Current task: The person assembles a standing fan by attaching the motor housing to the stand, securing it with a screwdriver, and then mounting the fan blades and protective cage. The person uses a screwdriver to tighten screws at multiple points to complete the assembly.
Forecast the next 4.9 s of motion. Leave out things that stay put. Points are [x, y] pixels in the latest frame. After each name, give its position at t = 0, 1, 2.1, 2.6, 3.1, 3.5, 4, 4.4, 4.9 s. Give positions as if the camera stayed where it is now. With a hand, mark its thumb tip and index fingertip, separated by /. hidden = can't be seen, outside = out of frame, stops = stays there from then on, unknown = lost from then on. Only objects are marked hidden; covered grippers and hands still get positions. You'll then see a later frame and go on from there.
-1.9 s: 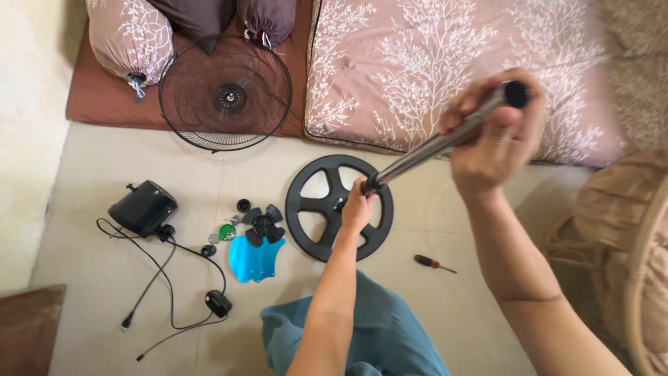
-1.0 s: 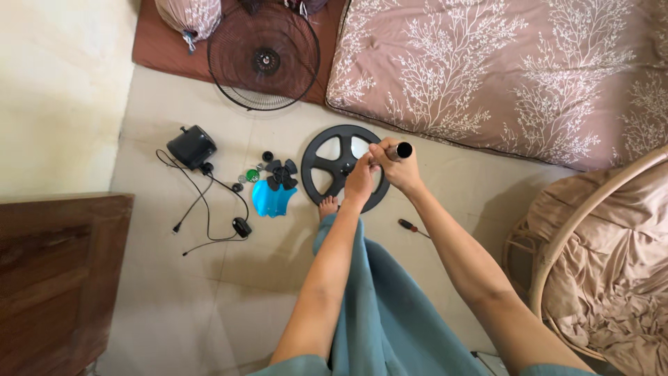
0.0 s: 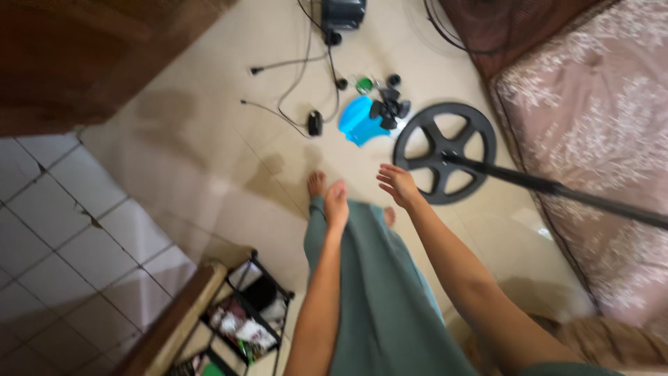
chrome extension pole: [616, 208] [616, 208] [616, 208] [616, 208] [640, 196] [659, 193] [648, 188] [645, 190] [634, 192]
black locking collar: [341, 84] [358, 103] outside outside [653, 249] [578, 232] [570, 233] [563, 234] [556, 234]
left hand: [344, 185]/[342, 179] [332, 162]/[332, 159] outside outside outside [617, 245]/[617, 235] [613, 242]/[611, 225] [621, 243]/[624, 224] [618, 243]/[634, 221]
right hand: [384, 167]/[379, 163] [362, 111]/[366, 102] outside outside [589, 220]/[625, 211] [552, 217]/[581, 211] [544, 215]/[582, 213] [547, 217]/[583, 208] [541, 220]/[598, 214]

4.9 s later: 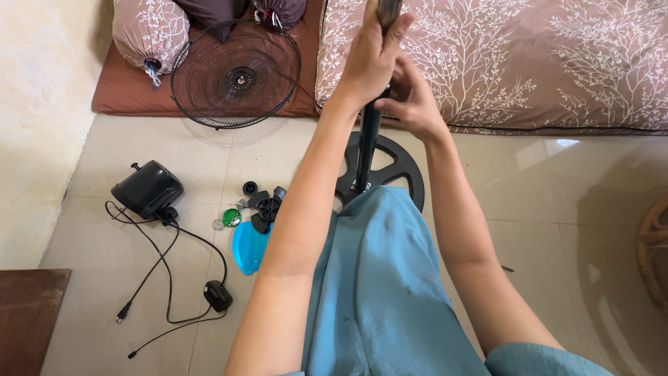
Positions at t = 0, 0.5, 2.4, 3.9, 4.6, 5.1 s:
chrome extension pole: [389, 10] [391, 13] hidden outside outside outside
right hand: [374, 106]/[389, 45] [371, 101]/[394, 42] [355, 104]/[384, 78] [387, 101]/[385, 55] [381, 108]/[380, 74] [382, 103]/[371, 51]

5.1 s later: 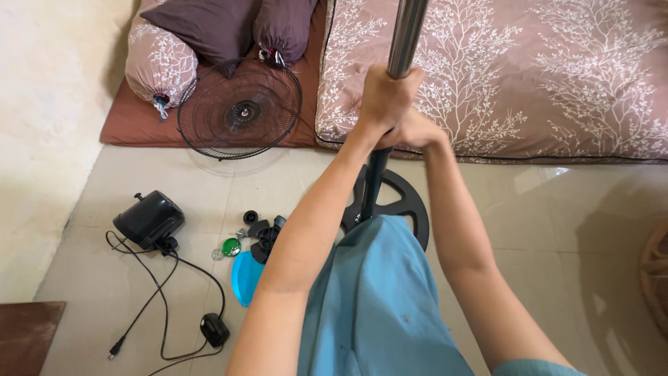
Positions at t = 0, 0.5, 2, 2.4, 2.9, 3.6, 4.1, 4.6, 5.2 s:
chrome extension pole: [406, 40] [410, 38] [408, 58] [414, 60] hidden hidden hidden hidden hidden
black locking collar: hidden hidden [384, 136] [394, 134] [408, 132] hidden hidden hidden hidden
left hand: [414, 76]/[404, 99] [415, 82]/[407, 104] [428, 86]/[415, 101] [423, 83]/[411, 107] [431, 74]/[424, 97] [203, 299]/[199, 297] [235, 309]/[215, 318] [236, 259]/[229, 248] [183, 238]/[154, 248]
right hand: [378, 147]/[366, 101] [372, 154]/[371, 121] [372, 157]/[370, 132] [369, 145]/[377, 135] [380, 130]/[394, 124] [281, 229]/[270, 223] [296, 228]/[291, 223] [289, 227]/[284, 221] [306, 206]/[299, 198]

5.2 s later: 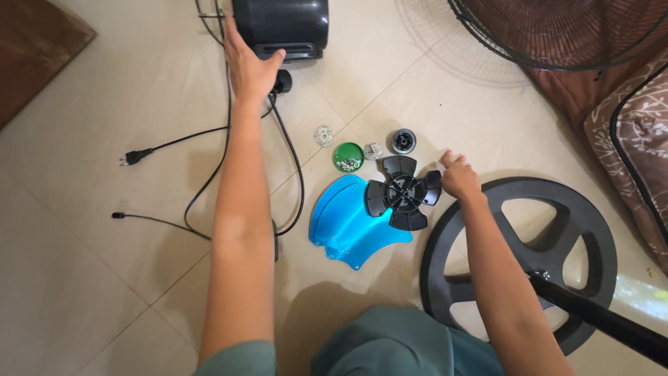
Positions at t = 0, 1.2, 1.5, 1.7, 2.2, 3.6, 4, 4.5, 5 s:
black fan motor housing with cord: [282, 25] [290, 13] [296, 29] [276, 41] outside hidden hidden hidden hidden
left hand: [275, 53]/[226, 26] [290, 51]/[261, 38] [284, 61]/[295, 68] [263, 85]/[285, 89] [17, 263]/[80, 189] unknown
right hand: [447, 174]/[448, 153] [447, 185]/[447, 154] [446, 188]/[448, 158] [444, 188]/[447, 166] [428, 304]/[421, 269] unknown

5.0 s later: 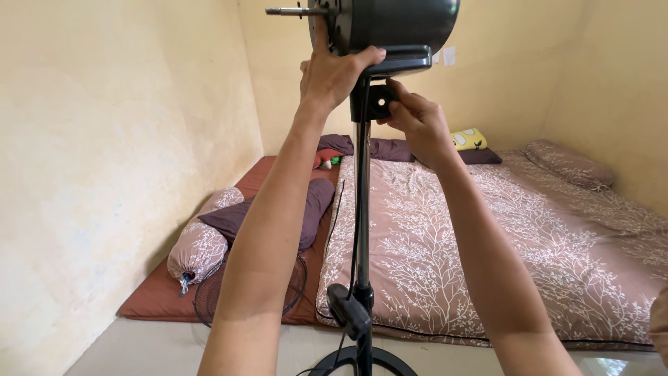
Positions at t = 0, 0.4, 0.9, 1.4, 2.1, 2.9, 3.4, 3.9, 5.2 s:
black fan motor housing with cord: [386, 29] [389, 34] [392, 85] stops
left hand: [379, 59]/[323, 12] [378, 82]/[309, 16] [365, 115]/[300, 78] [152, 371]/[156, 356] outside outside stops
right hand: [394, 105]/[390, 83] [392, 122]/[388, 96] [405, 145]/[414, 112] [252, 312]/[235, 310] outside outside outside outside outside

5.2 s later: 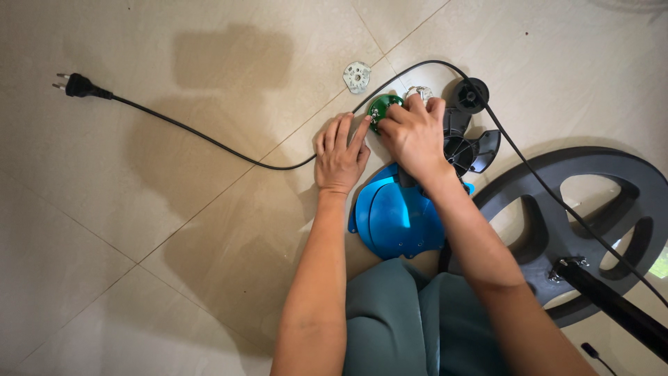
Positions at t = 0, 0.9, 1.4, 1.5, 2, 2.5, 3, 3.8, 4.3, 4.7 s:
left hand: [361, 143]/[368, 116] [369, 155]/[369, 121] unknown
right hand: [382, 129]/[383, 126] [498, 253]/[500, 239] unknown

